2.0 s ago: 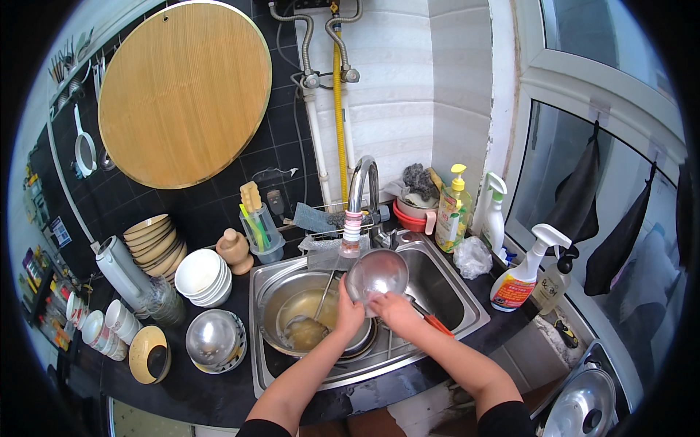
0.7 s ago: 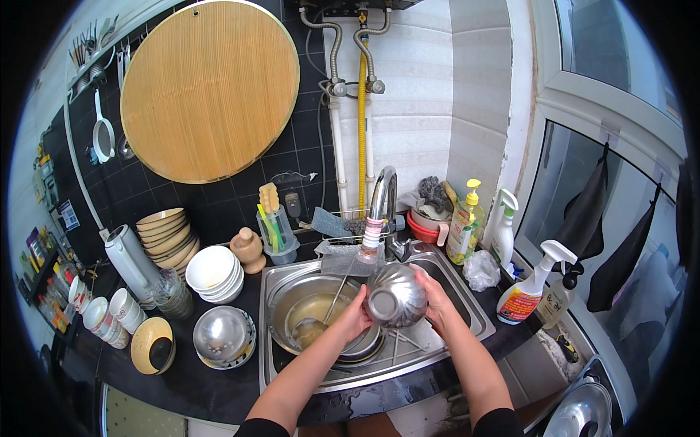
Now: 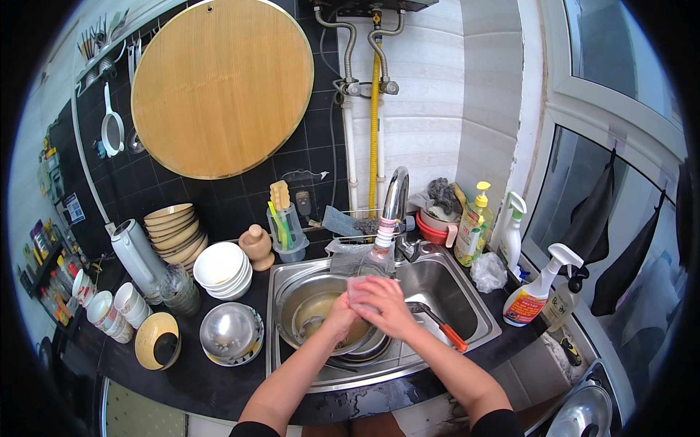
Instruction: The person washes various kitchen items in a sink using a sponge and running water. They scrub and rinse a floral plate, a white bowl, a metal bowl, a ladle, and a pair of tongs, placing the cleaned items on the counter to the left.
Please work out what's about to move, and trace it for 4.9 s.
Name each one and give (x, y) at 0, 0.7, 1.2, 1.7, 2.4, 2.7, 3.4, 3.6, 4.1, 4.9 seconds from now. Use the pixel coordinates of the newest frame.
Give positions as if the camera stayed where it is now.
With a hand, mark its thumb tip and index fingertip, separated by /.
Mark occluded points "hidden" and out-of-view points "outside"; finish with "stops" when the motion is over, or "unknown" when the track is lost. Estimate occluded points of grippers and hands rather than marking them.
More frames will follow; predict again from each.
small steel bowl: (366, 297) (343, 305) (338, 307) (321, 298) (321, 304) (317, 305) (315, 302) (319, 301) (322, 293) (334, 305)
pink sponge cloth: (361, 291) (339, 272) (335, 271) (334, 278) (349, 286) (334, 287) (339, 292) (340, 295) (311, 305) (336, 272)
left hand: (372, 307)/(369, 292) (338, 325)/(336, 311) (329, 326)/(323, 315) (318, 311)/(309, 302) (318, 318)/(317, 304) (323, 321)/(320, 308) (314, 317)/(312, 304) (321, 321)/(319, 309) (324, 320)/(322, 311) (331, 326)/(332, 315)
right hand: (363, 307)/(360, 297) (342, 276)/(339, 261) (338, 271)/(334, 265) (334, 283)/(336, 267) (353, 289)/(348, 278) (338, 299)/(337, 284) (344, 299)/(341, 291) (343, 301)/(340, 292) (309, 318)/(301, 311) (340, 268)/(334, 271)

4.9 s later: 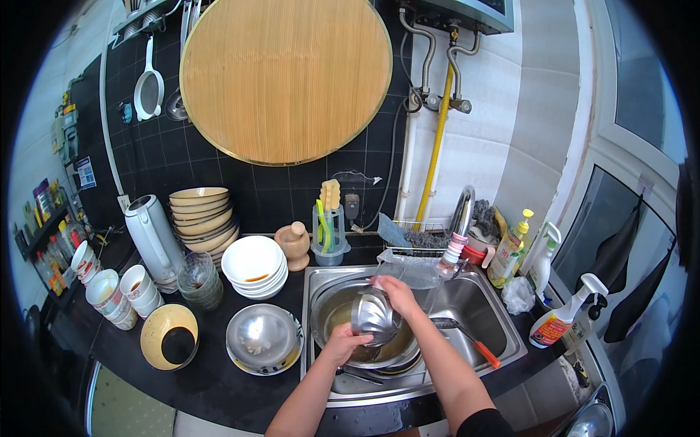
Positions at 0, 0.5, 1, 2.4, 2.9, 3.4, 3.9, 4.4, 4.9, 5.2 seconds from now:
small steel bowl: (374, 316) (349, 302) (373, 305) (253, 331) stops
pink sponge cloth: (377, 282) (369, 321) hidden (431, 323) (480, 309) (473, 320) (457, 317) stops
clear plastic bag: (409, 270) (409, 270) (409, 270) (409, 270) (409, 270) (409, 270) (409, 270) (417, 271) (416, 232) (410, 228)
left hand: (370, 337)/(371, 326) (337, 316)/(338, 307) (349, 316)/(350, 307) (260, 364)/(260, 351) (352, 340)/(354, 328) (373, 308)/(370, 297) (400, 316)/(398, 312) (408, 261)/(405, 255) (399, 213)/(401, 214) (397, 225)/(403, 215)
right hand: (383, 278)/(374, 280) (343, 334)/(342, 308) (409, 286)/(395, 286) (440, 307)/(432, 303) (489, 291)/(480, 289) (477, 307)/(469, 307) (460, 305)/(453, 305) stops

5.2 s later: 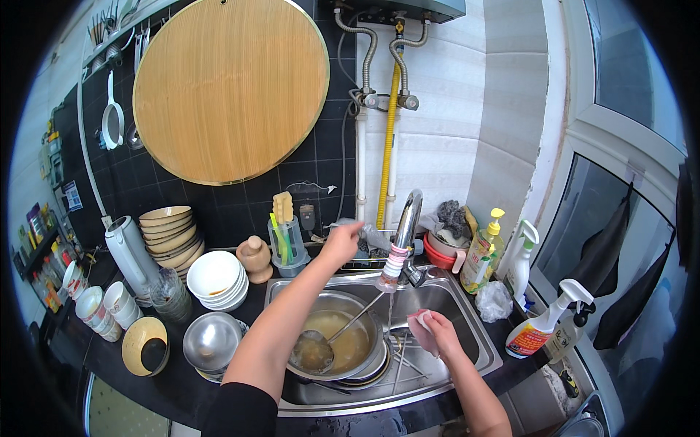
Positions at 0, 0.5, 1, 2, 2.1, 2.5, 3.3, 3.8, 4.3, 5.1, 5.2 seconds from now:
pink sponge cloth: (422, 331) (415, 333) (445, 328) (406, 345) (405, 345) (416, 346) (419, 302) (410, 292) (401, 294) (403, 304) (396, 304)
steel ladle: (325, 344) (323, 337) (332, 335) (327, 338) (326, 335) (326, 325) (393, 331) (388, 326) (389, 333) (370, 312) (370, 311)
left hand: (355, 234)/(361, 224) (366, 322)/(366, 318) (366, 351)/(369, 349) (305, 376)/(298, 372) (293, 367)/(290, 361) (286, 358)/(282, 353) (347, 364)/(342, 361) (335, 363)/(330, 360) (334, 365)/(328, 362) (334, 359)/(330, 358) (337, 358)/(334, 357)
right hand: (426, 316)/(419, 313) (419, 319)/(412, 317) (458, 312)/(451, 307) (414, 329)/(407, 324) (414, 330)/(408, 325) (424, 330)/(418, 326) (417, 305)/(422, 291) (408, 294)/(407, 288) (397, 291)/(398, 289) (397, 305)/(403, 291) (396, 309)/(403, 294)

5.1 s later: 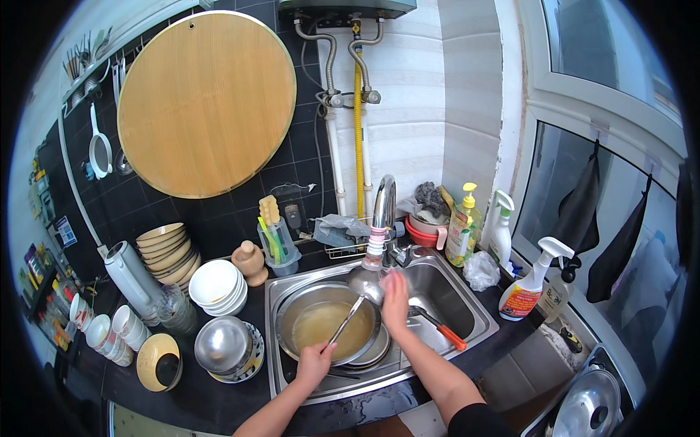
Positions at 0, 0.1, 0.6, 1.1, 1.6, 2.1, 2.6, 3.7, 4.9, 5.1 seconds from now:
pink sponge cloth: (390, 284) (384, 285) (376, 287) (396, 283) (357, 297) (397, 292) (403, 313) (387, 308) (371, 295) (373, 320)
steel ladle: (361, 296) (361, 295) (361, 295) (376, 311) (370, 312) (373, 302) (372, 308) (369, 319) (373, 322) (364, 310)
left hand: (335, 346)/(332, 346) (338, 345)/(335, 345) (345, 342)/(347, 344) (338, 358)/(339, 354) (338, 354)/(336, 350) (335, 351)/(332, 346) (320, 331)/(327, 321) (362, 316)/(368, 310) (369, 315)/(366, 303) (360, 313)/(356, 301)
right hand: (385, 286)/(388, 272) (384, 289)/(388, 275) (374, 299)/(374, 281) (395, 280)/(389, 279) (352, 308)/(351, 303) (399, 277)/(388, 281) (398, 298)/(400, 286) (390, 311)/(382, 297) (376, 298)/(372, 286) (376, 320)/(372, 314)

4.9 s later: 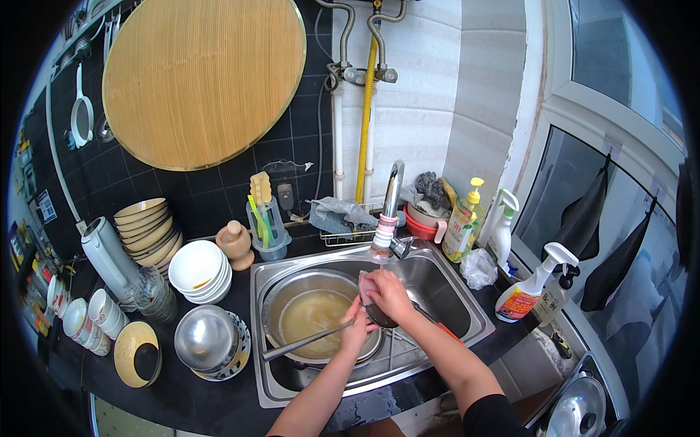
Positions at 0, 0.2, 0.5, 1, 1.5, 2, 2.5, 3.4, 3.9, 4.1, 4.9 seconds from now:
pink sponge cloth: (367, 287) (368, 314) (385, 300) (395, 294) (364, 298) (370, 312) (390, 290) (386, 323) (420, 298) (442, 293) (414, 283)
steel ladle: (366, 316) (358, 303) (368, 305) (371, 309) (367, 317) (365, 302) (374, 309) (362, 305) (397, 287) (419, 283) (387, 285)
left hand: (363, 308)/(360, 295) (354, 306)/(350, 293) (359, 304)/(356, 289) (360, 307)/(358, 294) (362, 308)/(361, 296) (357, 306)/(355, 292) (361, 306)/(359, 292) (357, 304)/(350, 287) (344, 301)/(347, 297) (323, 295)/(327, 293) (328, 329)/(323, 333)
right hand: (372, 291)/(369, 278) (371, 314)/(367, 307) (386, 308)/(380, 304) (396, 291)/(396, 287) (370, 297)/(367, 292) (373, 310)/(369, 306) (396, 279)/(396, 269) (384, 307)/(382, 313) (428, 283)/(435, 279) (450, 280)/(456, 276) (414, 278)/(418, 275)

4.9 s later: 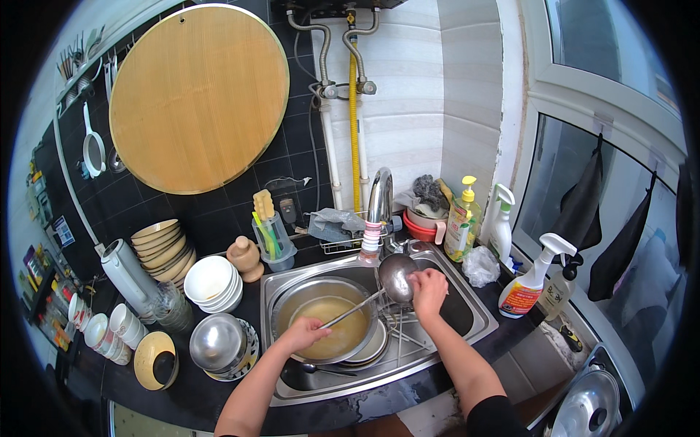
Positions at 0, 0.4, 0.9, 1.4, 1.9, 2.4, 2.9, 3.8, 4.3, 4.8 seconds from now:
pink sponge cloth: (415, 284) (351, 314) (361, 305) (429, 296) (440, 285) (475, 255) (419, 297) (389, 298) (363, 285) (402, 309)
steel ladle: (387, 287) (392, 286) (395, 284) (406, 295) (419, 269) (453, 238) (396, 279) (366, 287) (351, 305) (329, 293)
left hand: (332, 331)/(328, 336) (338, 334)/(334, 341) (340, 333)/(336, 339) (340, 328)/(337, 330) (347, 304)/(348, 303) (401, 278)/(404, 268) (335, 300)/(335, 301) (317, 311)/(314, 304) (309, 324)/(306, 319) (273, 329)/(267, 323)
right hand: (414, 279)/(418, 276) (347, 315)/(346, 311) (355, 311)/(352, 305) (433, 283)/(435, 279) (447, 267)/(446, 266) (481, 236)/(479, 232) (424, 279)/(421, 284) (393, 291)/(390, 285) (362, 284)/(367, 271) (400, 289)/(400, 291)

